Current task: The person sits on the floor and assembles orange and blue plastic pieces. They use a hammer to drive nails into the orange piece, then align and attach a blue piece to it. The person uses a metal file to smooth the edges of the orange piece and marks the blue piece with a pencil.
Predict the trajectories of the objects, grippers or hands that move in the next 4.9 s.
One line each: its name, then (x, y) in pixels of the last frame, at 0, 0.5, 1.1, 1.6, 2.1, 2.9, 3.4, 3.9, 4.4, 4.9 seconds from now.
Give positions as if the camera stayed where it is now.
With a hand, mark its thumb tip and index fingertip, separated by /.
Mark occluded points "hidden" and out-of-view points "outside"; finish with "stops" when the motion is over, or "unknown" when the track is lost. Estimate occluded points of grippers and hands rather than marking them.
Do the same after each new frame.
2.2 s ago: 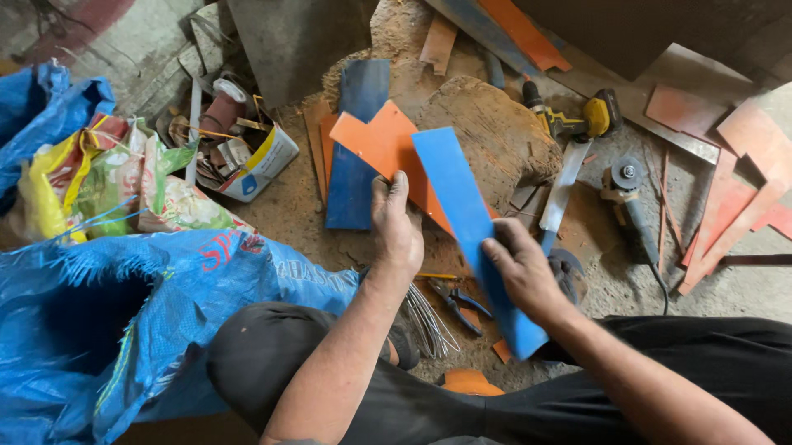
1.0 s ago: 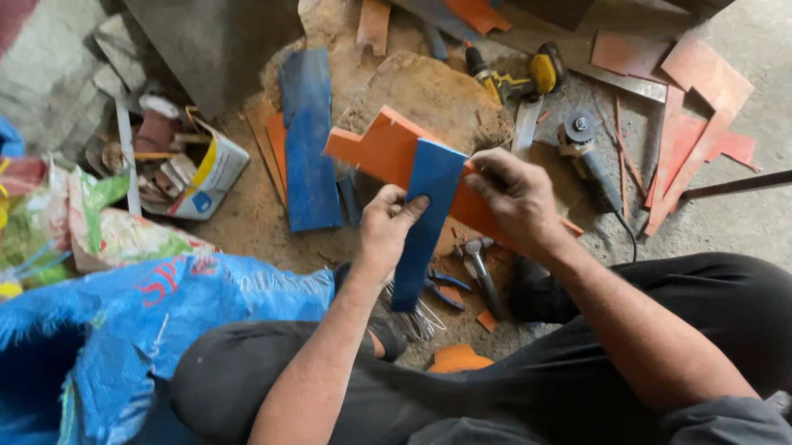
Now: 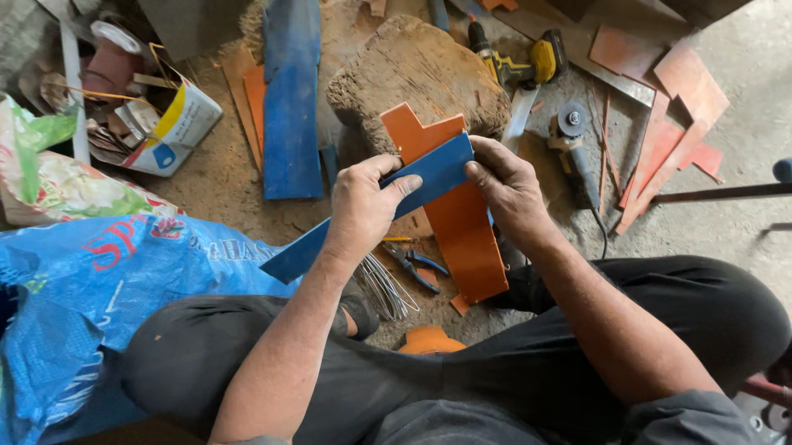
orange notched plastic piece: (455, 213) (451, 213) (430, 211) (426, 213) (423, 219) (433, 244) (431, 213) (417, 210) (408, 213) (407, 213)
long blue plastic strip: (371, 208) (366, 163) (334, 159) (317, 161) (312, 159) (543, 92) (540, 119) (519, 136) (507, 132) (510, 154)
left hand: (421, 180)/(409, 166) (431, 190)/(410, 196) (408, 176)/(404, 168) (410, 179)/(405, 170) (415, 180)/(412, 172) (430, 205)/(438, 191) (417, 184)/(417, 154) (397, 167)/(400, 141) (386, 161)/(387, 139) (387, 162)/(386, 137)
right hand: (466, 167)/(460, 142) (480, 160)/(476, 143) (463, 178)/(457, 154) (456, 177)/(451, 156) (486, 157)/(490, 140) (543, 91)/(573, 55) (529, 125)/(536, 114) (508, 148)/(511, 141) (494, 183)/(507, 156) (501, 178)/(485, 123)

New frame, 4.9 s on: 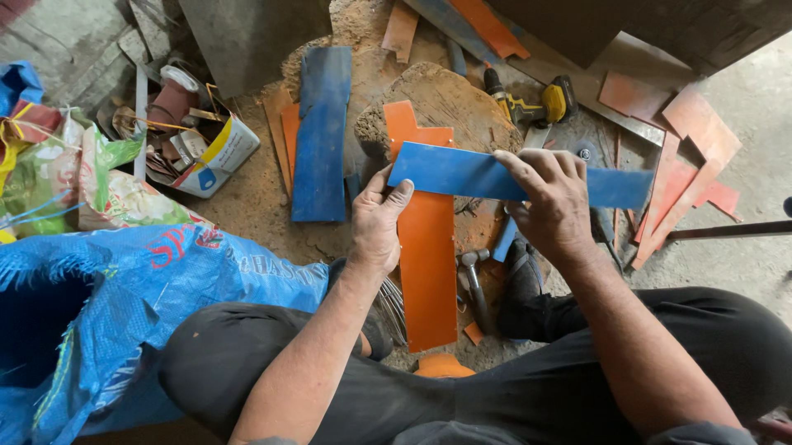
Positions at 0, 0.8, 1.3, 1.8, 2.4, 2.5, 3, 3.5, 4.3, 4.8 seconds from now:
orange notched plastic piece: (424, 230) (423, 226) (424, 227) (419, 219) (412, 213) (411, 212) (412, 214) (409, 208) (446, 195) (457, 203)
long blue plastic strip: (520, 178) (526, 174) (529, 171) (528, 172) (511, 188) (509, 188) (515, 182) (484, 203) (414, 272) (378, 273)
left hand: (407, 183)/(408, 162) (412, 183)/(412, 159) (413, 191)/(416, 162) (401, 181)/(406, 157) (383, 170)/(389, 152) (382, 169)/(387, 151) (385, 174)/(391, 153) (381, 170)/(383, 149) (399, 186)/(411, 165) (423, 210)/(433, 181)
right hand: (512, 201)/(496, 150) (510, 194)/(503, 150) (519, 189)/(510, 148) (512, 192)/(504, 151) (499, 210)/(497, 160) (495, 213)/(496, 161) (498, 210)/(503, 155) (476, 213)/(492, 171) (437, 255)/(436, 250) (416, 258)/(406, 255)

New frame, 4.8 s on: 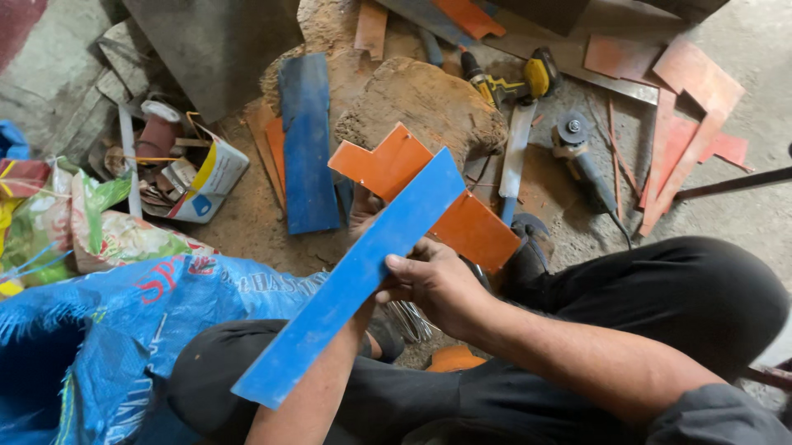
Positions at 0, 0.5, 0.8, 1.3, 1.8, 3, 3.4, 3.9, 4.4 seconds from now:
orange notched plastic piece: (427, 195) (433, 203) (435, 209) (454, 248) (461, 256) (432, 242) (431, 243) (428, 243) (429, 250)
long blue plastic strip: (356, 274) (366, 246) (370, 242) (380, 223) (405, 218) (341, 197) (340, 188) (337, 185) (344, 188)
left hand: (393, 207)/(400, 176) (397, 205)/(397, 171) (392, 197)/(401, 170) (397, 213)/(411, 230) (419, 213)/(434, 217) (412, 208)/(410, 199) stops
right hand: (391, 255)/(383, 254) (403, 230)/(390, 245) (412, 222)/(393, 247) (438, 212)/(407, 233) (441, 220)/(428, 249) (466, 194)/(463, 184) (464, 199)/(460, 186) (460, 201)/(456, 186) (466, 196)/(470, 188)

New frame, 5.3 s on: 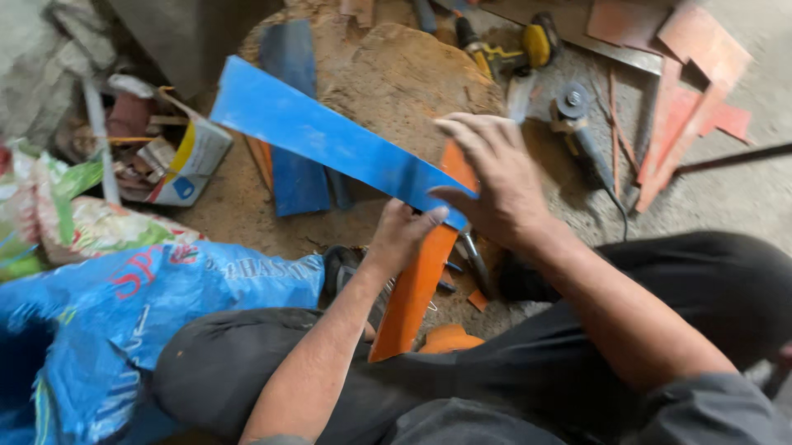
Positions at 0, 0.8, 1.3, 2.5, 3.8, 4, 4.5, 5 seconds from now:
orange notched plastic piece: (429, 253) (414, 211) (411, 213) (402, 218) (409, 230) stops
long blue plastic strip: (346, 146) (505, 138) (496, 138) (482, 157) (488, 205) (483, 205) (483, 214) (488, 214)
left hand: (442, 213)/(443, 202) (395, 180)/(393, 151) (391, 181)/(389, 153) (376, 175)/(384, 155) (399, 185)/(411, 164) (400, 185)/(409, 166) (404, 185)/(416, 174) (409, 199)/(414, 183)
right hand: (440, 195)/(443, 125) (517, 136)/(522, 125) (513, 138)/(516, 132) (462, 188)/(469, 199) (463, 194)/(460, 177) (460, 198)/(456, 177) (457, 196)/(456, 162) (460, 195)/(457, 163)

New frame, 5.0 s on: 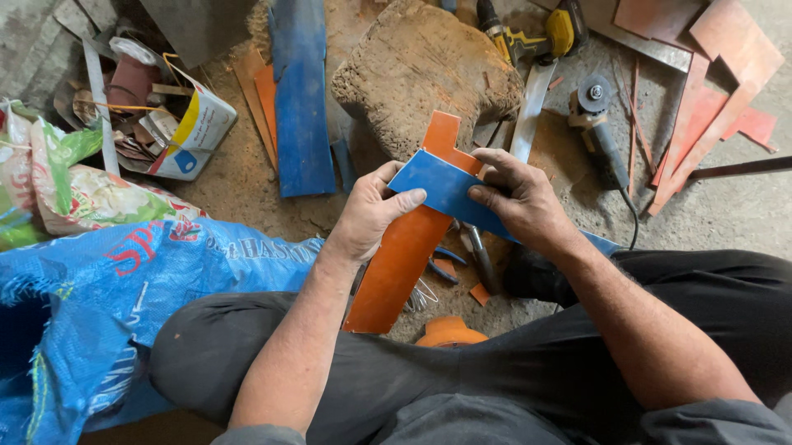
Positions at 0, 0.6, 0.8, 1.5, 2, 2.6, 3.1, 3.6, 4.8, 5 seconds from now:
orange notched plastic piece: (416, 227) (410, 225) (406, 230) (382, 186) (392, 190) (402, 202) (387, 189) (397, 194) (424, 208) (428, 216)
long blue plastic strip: (501, 214) (492, 211) (480, 215) (460, 116) (484, 121) (495, 144) (457, 100) (474, 102) (521, 175) (517, 192)
left hand: (421, 193)/(426, 177) (413, 181)/(421, 167) (413, 179)/(420, 170) (354, 137)/(354, 133) (364, 148)/(363, 142) (379, 160)/(380, 158) (348, 149)/(348, 150) (355, 150)/(353, 141) (410, 168)/(411, 165) (420, 174)/(424, 171)
right hand: (473, 192)/(472, 158) (464, 186)/(466, 154) (464, 192)/(465, 157) (491, 182)/(491, 168) (501, 183)/(501, 173) (522, 162)/(523, 151) (493, 215)/(487, 203) (486, 220)/(484, 208) (505, 178)/(516, 153) (486, 181)/(497, 152)

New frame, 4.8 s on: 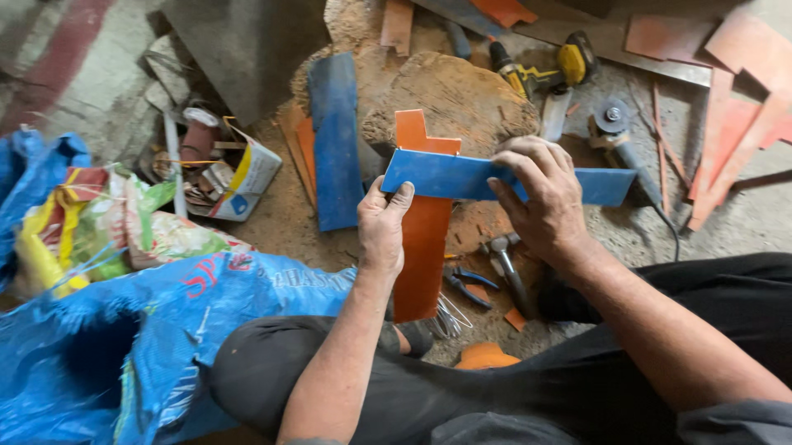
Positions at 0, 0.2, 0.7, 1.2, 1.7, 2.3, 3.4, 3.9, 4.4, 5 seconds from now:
orange notched plastic piece: (424, 219) (427, 225) (427, 236) (427, 235) (428, 233) (427, 232) (430, 244) (429, 244) (403, 225) (358, 177)
long blue plastic strip: (507, 180) (507, 197) (502, 212) (503, 212) (504, 211) (504, 212) (498, 209) (500, 208) (508, 212) (523, 258)
left hand: (409, 184)/(410, 181) (418, 188)/(421, 185) (425, 194)/(428, 190) (425, 199)/(431, 189) (427, 199)/(431, 189) (424, 199)/(428, 190) (439, 224)/(423, 164) (435, 226)/(424, 169) (393, 192)/(380, 154) (331, 171)/(313, 146)
right hand: (492, 184)/(497, 160) (476, 189)/(482, 162) (472, 194)/(476, 163) (473, 195)/(475, 163) (474, 197)/(476, 165) (473, 199)/(476, 162) (477, 200)/(477, 162) (478, 199)/(479, 165) (499, 203)/(490, 189) (488, 254)/(477, 248)

